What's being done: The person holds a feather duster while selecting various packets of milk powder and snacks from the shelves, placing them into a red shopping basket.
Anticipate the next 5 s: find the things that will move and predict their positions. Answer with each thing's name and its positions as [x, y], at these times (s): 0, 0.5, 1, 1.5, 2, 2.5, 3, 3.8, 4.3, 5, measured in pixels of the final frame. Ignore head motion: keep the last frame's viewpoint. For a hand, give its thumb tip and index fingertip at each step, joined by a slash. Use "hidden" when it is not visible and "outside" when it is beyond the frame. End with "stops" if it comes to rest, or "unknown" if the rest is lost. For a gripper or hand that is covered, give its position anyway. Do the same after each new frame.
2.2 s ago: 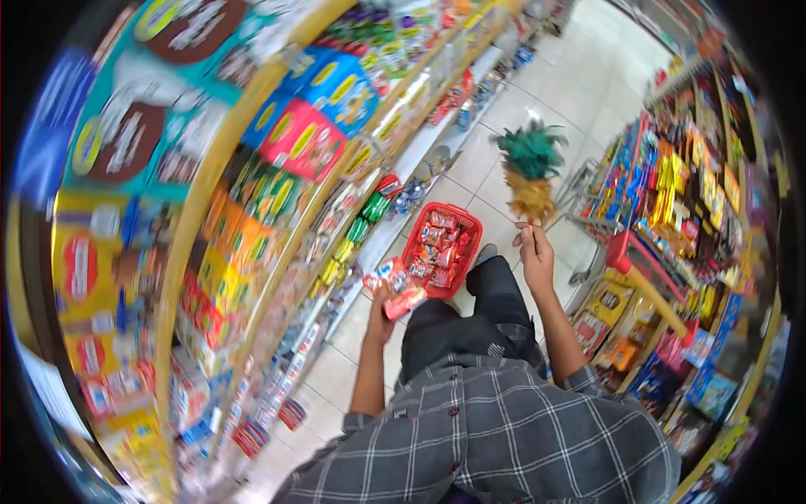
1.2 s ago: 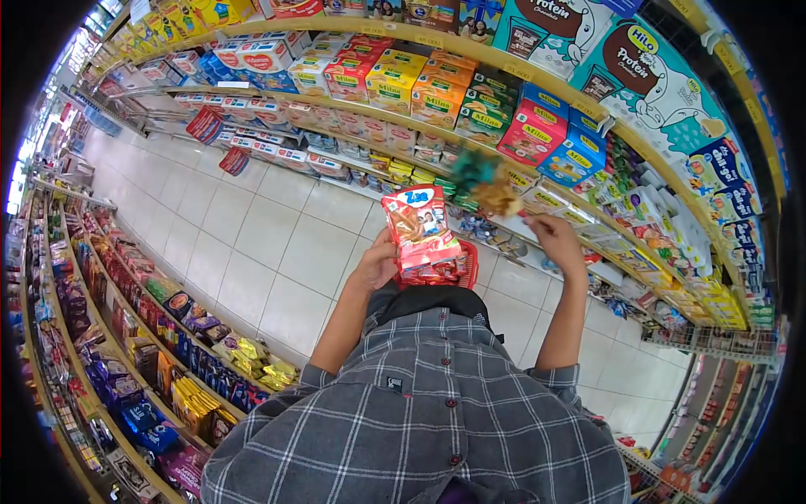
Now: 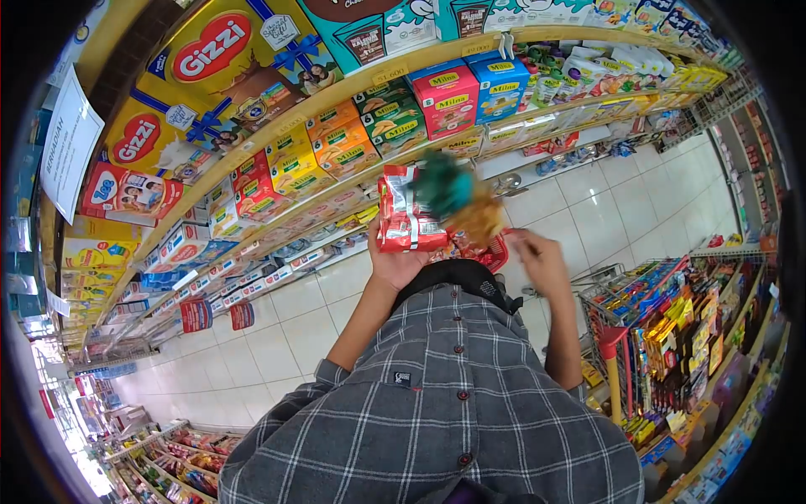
green and tan feather duster: [463, 204] [513, 178] [551, 147] [556, 224] hidden hidden hidden [524, 210] [516, 224] [505, 243]
red Zee milk sachet bundle: [411, 209] [415, 223] [513, 205] [507, 242] [455, 264] [455, 250] [495, 200] [502, 188] [493, 178] [482, 164]
left hand: [370, 218]/[415, 203] [380, 223]/[428, 213] [519, 227]/[494, 186] [511, 247]/[505, 247] [459, 263]/[454, 266] [456, 251]/[456, 250] [499, 207]/[496, 200] [484, 191]/[486, 175] unknown
right hand: [510, 242]/[509, 236] [536, 224]/[535, 220] [526, 203]/[530, 193] [557, 258]/[558, 251] [468, 444]/[471, 447] [484, 467]/[480, 477] [520, 390]/[516, 397] [512, 192]/[511, 183] unknown

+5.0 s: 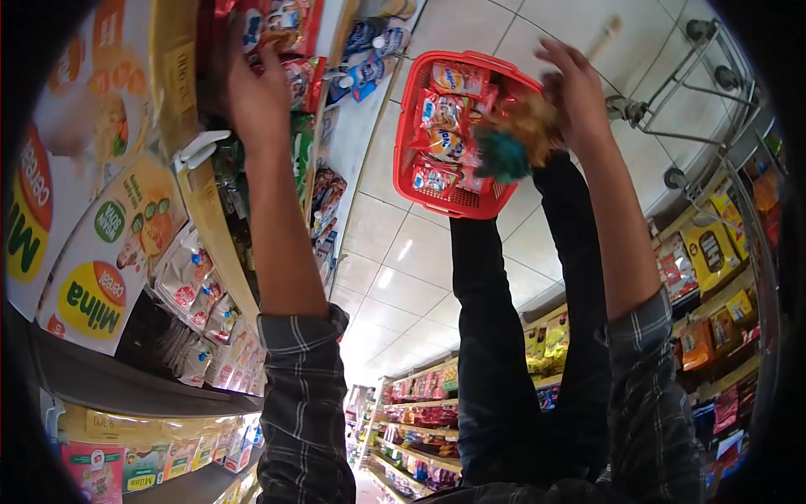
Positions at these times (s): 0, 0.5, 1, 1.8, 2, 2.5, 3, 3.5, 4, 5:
green and tan feather duster: [526, 132] [645, 231] [618, 248] [630, 241] [654, 248] outside hidden hidden hidden hidden
red Zee milk sachet bundle: [445, 110] [445, 110] [443, 111] [463, 212] [472, 290] outside outside outside outside outside
left hand: [269, 42]/[245, 16] [420, 112]/[416, 97] [434, 105]/[438, 113] [431, 210]/[453, 175] [436, 309]/[473, 245] outside outside outside outside outside
right hand: [550, 47]/[540, 43] [618, 266]/[616, 262] [584, 291]/[593, 279] [615, 285]/[607, 254] [620, 293]/[607, 269] outside outside outside outside unknown

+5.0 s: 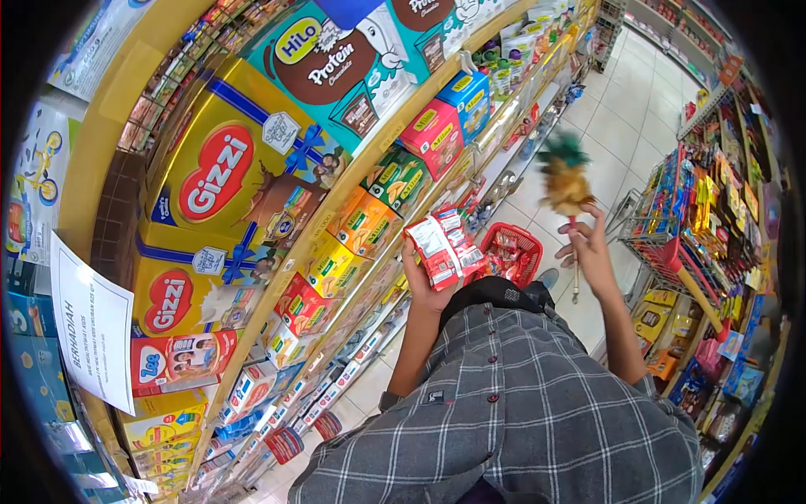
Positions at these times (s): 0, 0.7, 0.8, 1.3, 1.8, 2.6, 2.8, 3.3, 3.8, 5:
red Zee milk sachet bundle: [445, 248] [437, 247] [441, 246] [438, 256] [427, 277] [427, 281] [443, 261] [527, 219] [533, 239] [457, 187]
left hand: [407, 238]/[445, 218] [402, 237]/[437, 222] [405, 236]/[438, 221] [405, 245]/[434, 229] [396, 270]/[430, 257] [396, 272]/[426, 260] [414, 249]/[435, 238] [461, 236]/[476, 236] [509, 319]/[489, 317] [509, 324]/[501, 322]
right hand: [571, 231]/[566, 219] [555, 380]/[566, 387] [553, 378]/[562, 385] [559, 344]/[562, 351] [566, 326]/[566, 329] [578, 351]/[572, 348] [572, 302]/[570, 295] [530, 217]/[527, 218] [532, 237]/[533, 238] [458, 184]/[455, 180]

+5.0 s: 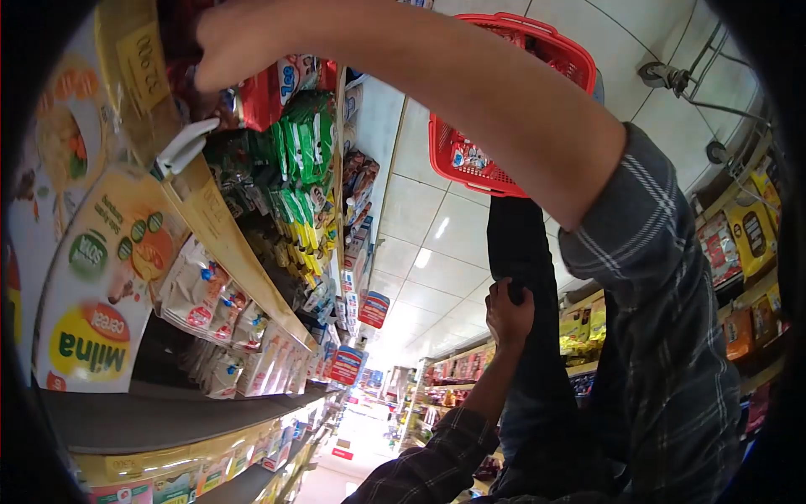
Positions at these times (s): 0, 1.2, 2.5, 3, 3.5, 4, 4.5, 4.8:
red Zee milk sachet bundle: [214, 101] [207, 101] [203, 87] [194, 106] [221, 99] stops
red Zee milk sachet bundle: [470, 154] [470, 154] [470, 154] [470, 154] [470, 154] [470, 154] [482, 160] [521, 228]
left hand: [524, 290]/[510, 281] [538, 293]/[524, 270] [524, 300]/[524, 283] [519, 294]/[521, 277] [511, 287]/[492, 272] [514, 283]/[500, 272] [514, 281]/[498, 271] [495, 283]/[487, 260]
right hand: [199, 105]/[208, 71] [258, 116]/[236, 75] [206, 136]/[180, 96] [237, 131]/[194, 98] [335, 105]/[331, 62] [483, 169]/[484, 136] [491, 178]/[498, 152] [527, 253]/[526, 214]

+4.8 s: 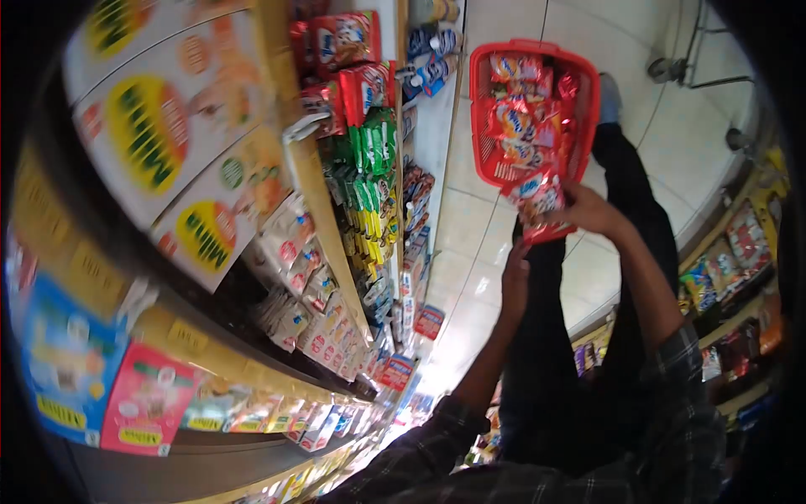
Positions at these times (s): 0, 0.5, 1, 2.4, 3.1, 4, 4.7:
green and tan feather duster: hidden hidden hidden outside [318, 491] outside outside
red Zee milk sachet bundle: [539, 205] [364, 472] [299, 480] [301, 484] [309, 480] outside outside
left hand: [525, 259]/[520, 243] [404, 395]/[414, 370] [316, 437]/[326, 424] [296, 470]/[300, 442] [295, 472]/[293, 441] [291, 502]/[293, 484] [297, 484]/[287, 493]
right hand: [543, 222]/[544, 196] [674, 335]/[684, 332] [615, 441]/[628, 421] outside outside outside outside

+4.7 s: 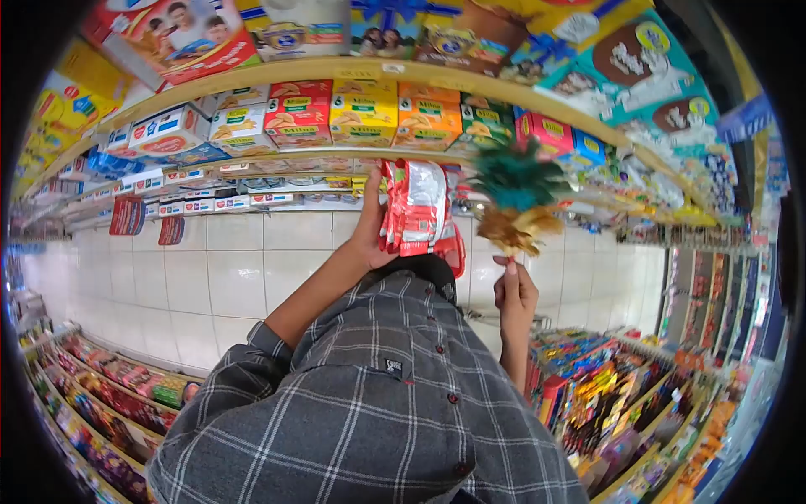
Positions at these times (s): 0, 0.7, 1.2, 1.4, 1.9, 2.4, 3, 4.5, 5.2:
green and tan feather duster: [516, 214] [561, 183] [544, 225] [519, 255] [495, 280] [489, 299] [479, 317] [600, 329] [538, 310]
red Zee milk sachet bundle: [414, 207] [442, 281] [337, 220] [288, 205] [320, 207] [315, 201] [324, 200] [363, 207] [441, 225]
left hand: [368, 167]/[433, 182] [332, 231]/[410, 191] [224, 238]/[343, 149] [205, 211]/[290, 145] [255, 193]/[313, 158] [259, 183]/[306, 153] [277, 179]/[310, 155] [335, 182]/[356, 172] [440, 199]/[444, 198]
right hand: [510, 265]/[495, 260] [529, 270]/[514, 267] [531, 277]/[536, 261] [537, 284]/[536, 268] [508, 272]/[505, 270] [510, 279]/[508, 279] [468, 280]/[474, 278] [624, 428]/[619, 420] [519, 283]/[544, 248]

